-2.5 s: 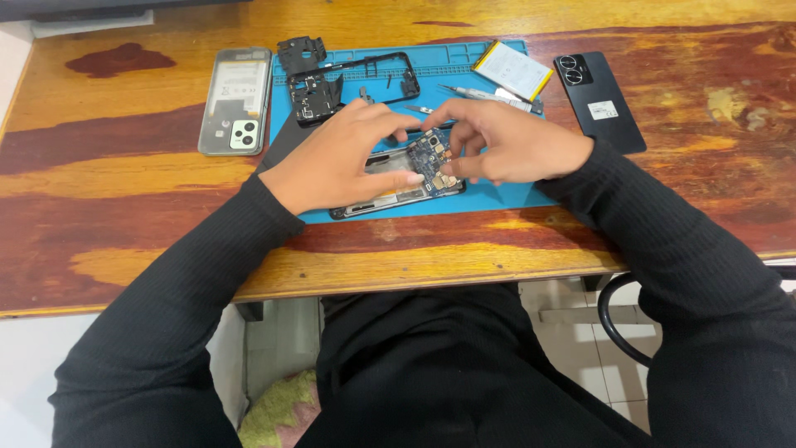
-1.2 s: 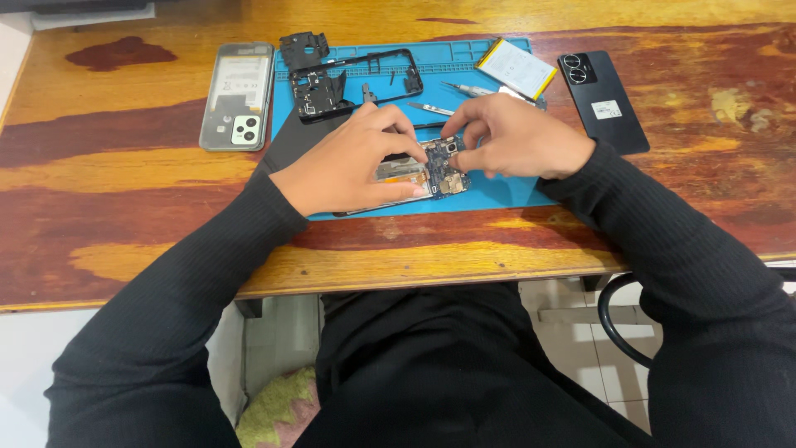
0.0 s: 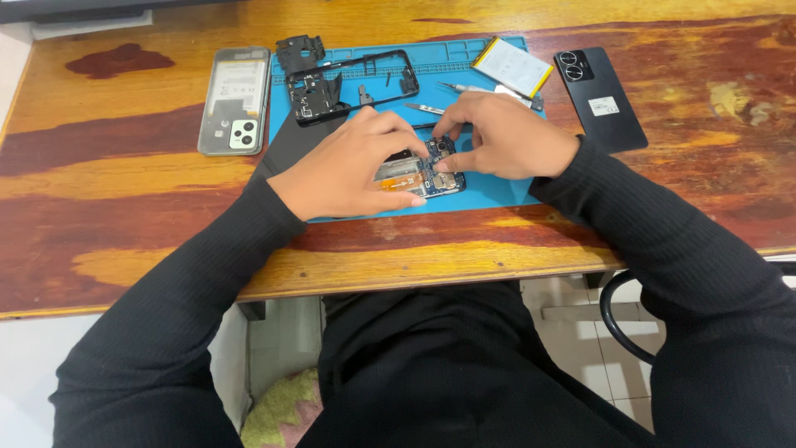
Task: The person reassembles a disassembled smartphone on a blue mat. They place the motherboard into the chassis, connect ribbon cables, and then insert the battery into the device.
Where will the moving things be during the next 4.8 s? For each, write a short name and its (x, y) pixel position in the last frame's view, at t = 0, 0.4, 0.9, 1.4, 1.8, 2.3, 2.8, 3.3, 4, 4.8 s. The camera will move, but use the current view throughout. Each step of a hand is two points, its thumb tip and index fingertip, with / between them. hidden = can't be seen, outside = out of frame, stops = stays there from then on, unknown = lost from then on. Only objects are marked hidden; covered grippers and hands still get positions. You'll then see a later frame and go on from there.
left hand: (414, 208)/(418, 158) (415, 207)/(424, 156) (419, 213)/(432, 165) (426, 202)/(431, 166) (425, 202)/(433, 166) (429, 201)/(442, 184) (423, 209)/(441, 171) (426, 204)/(445, 169) (410, 208)/(405, 142) (411, 211)/(406, 170)
right hand: (439, 176)/(440, 136) (452, 188)/(438, 142) (469, 179)/(450, 145) (462, 184)/(451, 144) (465, 149)/(455, 141) (463, 148)/(455, 138) (467, 145)/(456, 140) (469, 149)/(456, 137) (446, 205)/(430, 140) (456, 205)/(433, 143)

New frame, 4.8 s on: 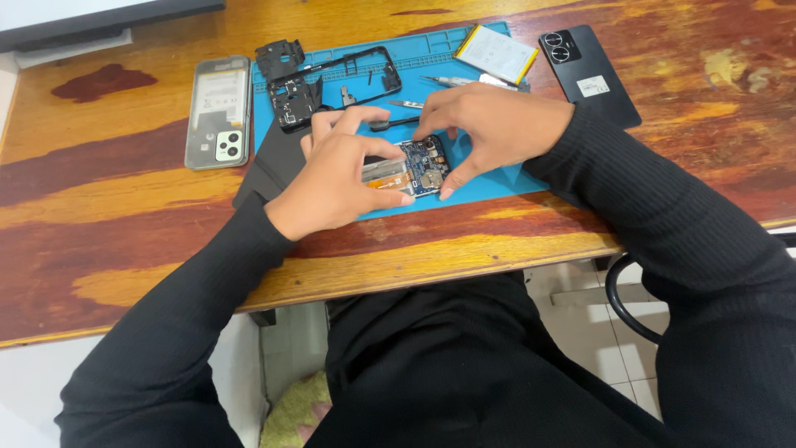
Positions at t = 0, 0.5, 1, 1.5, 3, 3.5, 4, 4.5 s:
left hand: (404, 209)/(396, 167) (405, 207)/(401, 172) (401, 212)/(408, 181) (402, 210)/(402, 178) (403, 211)/(406, 183) (401, 210)/(414, 179) (406, 207)/(432, 186) (406, 202)/(432, 181)
right hand: (448, 199)/(421, 138) (443, 203)/(403, 153) (438, 203)/(408, 165) (434, 202)/(412, 163) (455, 204)/(432, 170) (467, 210)/(435, 172) (479, 202)/(459, 171) (477, 218)/(447, 185)

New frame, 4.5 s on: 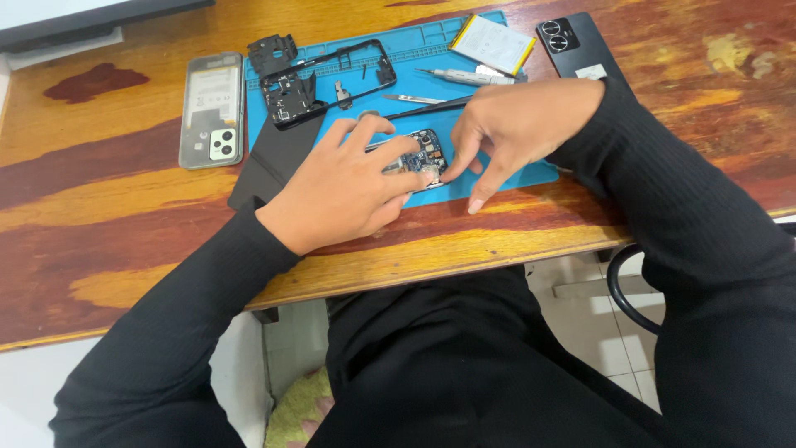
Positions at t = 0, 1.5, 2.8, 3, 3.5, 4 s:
blue phone motherboard: (423, 158) (394, 99) (388, 122) (388, 124) (389, 127) (379, 113)
open smartphone chassis: (384, 165) (389, 154) (393, 180) (394, 181) (397, 186) (387, 169)
left hand: (405, 200)/(431, 178) (363, 102)/(357, 54) (382, 120)/(378, 131) (385, 123)/(379, 136) (383, 121)/(384, 140) (382, 116)/(380, 118)
right hand: (477, 215)/(446, 181) (418, 91)/(400, 84) (404, 116)/(386, 106) (404, 120)/(387, 104) (402, 118)/(388, 112) (402, 118)/(385, 95)

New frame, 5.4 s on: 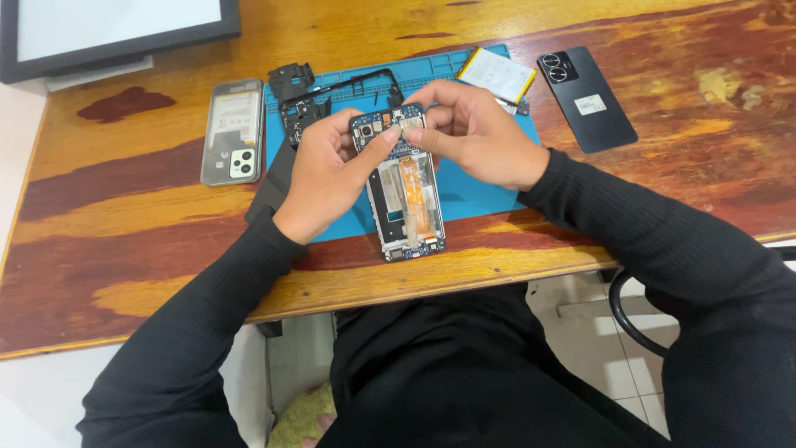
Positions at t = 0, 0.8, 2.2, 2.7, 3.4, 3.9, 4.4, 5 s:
blue phone motherboard: (389, 132) (389, 127) (388, 126) (389, 127) (375, 105) (358, 104) stops
open smartphone chassis: (400, 184) (401, 182) (400, 179) (399, 181) (388, 153) (370, 154) stops
left hand: (395, 139)/(393, 133) (392, 134)/(394, 132) (396, 132)/(393, 134) (397, 133)/(394, 135) (380, 113)/(377, 120) (364, 109)/(368, 103) stops
right hand: (411, 137)/(402, 120) (411, 128)/(404, 113) (407, 152)/(400, 112) (407, 151)/(407, 121) (413, 188)/(413, 188) (405, 215)/(427, 207) stops

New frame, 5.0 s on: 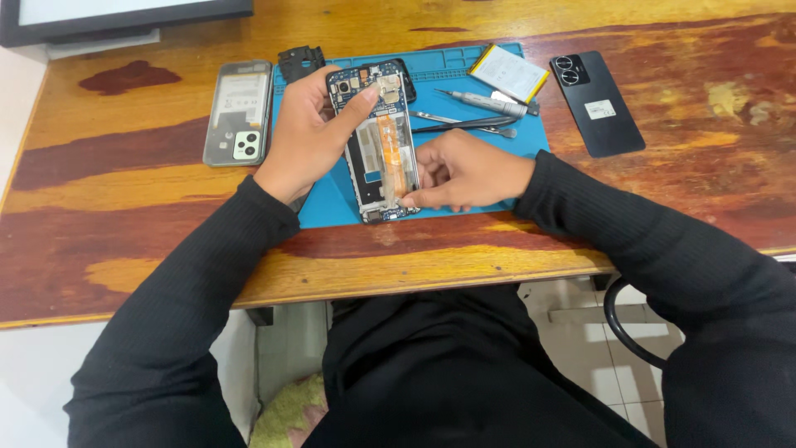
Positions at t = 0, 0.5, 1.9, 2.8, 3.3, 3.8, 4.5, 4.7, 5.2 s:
blue phone motherboard: (367, 92) (364, 96) (365, 95) (368, 92) (371, 93) (367, 98) (364, 95) (379, 71) outside
open smartphone chassis: (376, 143) (375, 147) (376, 146) (379, 144) (382, 144) (375, 147) (397, 122) (408, 98) (515, 10)
left hand: (374, 97)/(378, 90) (371, 98)/(373, 97) (372, 97)/(373, 100) (377, 97)/(379, 91) (379, 100)/(380, 98) (375, 102)/(376, 98) (374, 95)/(372, 99) (330, 60)/(357, 73) (343, 107)/(321, 83)
right hand: (406, 206)/(429, 200) (409, 203)/(420, 200) (412, 205)/(425, 200) (411, 207)/(431, 200) (407, 178)/(414, 80) (400, 175)/(385, 121) (408, 173)/(396, 96) (423, 153)/(411, 72) (516, 54)/outside

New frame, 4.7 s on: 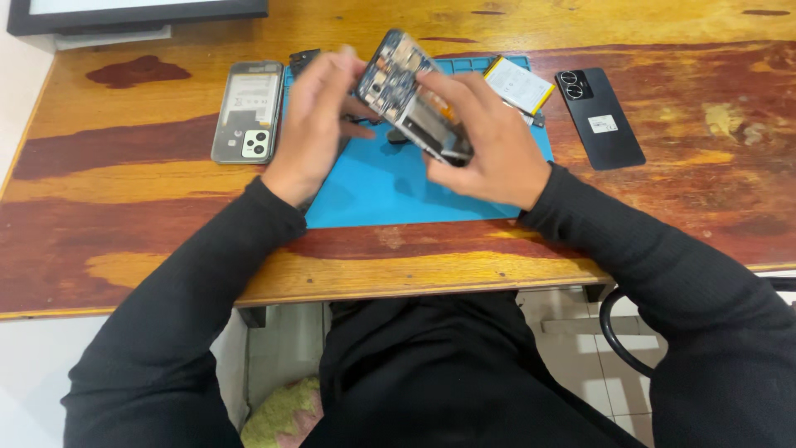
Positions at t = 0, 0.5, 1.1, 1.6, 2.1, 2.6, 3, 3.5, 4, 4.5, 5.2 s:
blue phone motherboard: (392, 75) outside (450, 30) (413, 60) (391, 119) (392, 114) (397, 87) (416, 52) (431, 27) hidden hidden
open smartphone chassis: (419, 102) (527, 24) outside (446, 81) (426, 131) (427, 126) (433, 105) (446, 84) (454, 72) (469, 64) (461, 71)
black phone display panel: (316, 170) (316, 170) (316, 170) (316, 170) (307, 160) (307, 161) (316, 136) (339, 108) (378, 91) (415, 114) (426, 126)
left hand: (344, 61)/(368, 76) (350, 108)/(329, 84) (379, 116)/(369, 94) (263, 59)/(233, 60) (330, 176)/(287, 141) (333, 177)/(283, 96) (313, 152)/(303, 117) (317, 83)/(366, 87) (363, 99)/(392, 83) (423, 159)/(414, 93) (430, 175)/(426, 91)
right hand: (430, 157)/(424, 77) (524, 65)/outside (605, 25)/(619, 6) (470, 136)/(443, 59) (454, 171)/(417, 109) (451, 170)/(417, 105) (447, 153)/(421, 82) (452, 139)/(442, 53) (447, 124)/(447, 43) (491, 66)/(460, 38) (481, 82)/(454, 41)

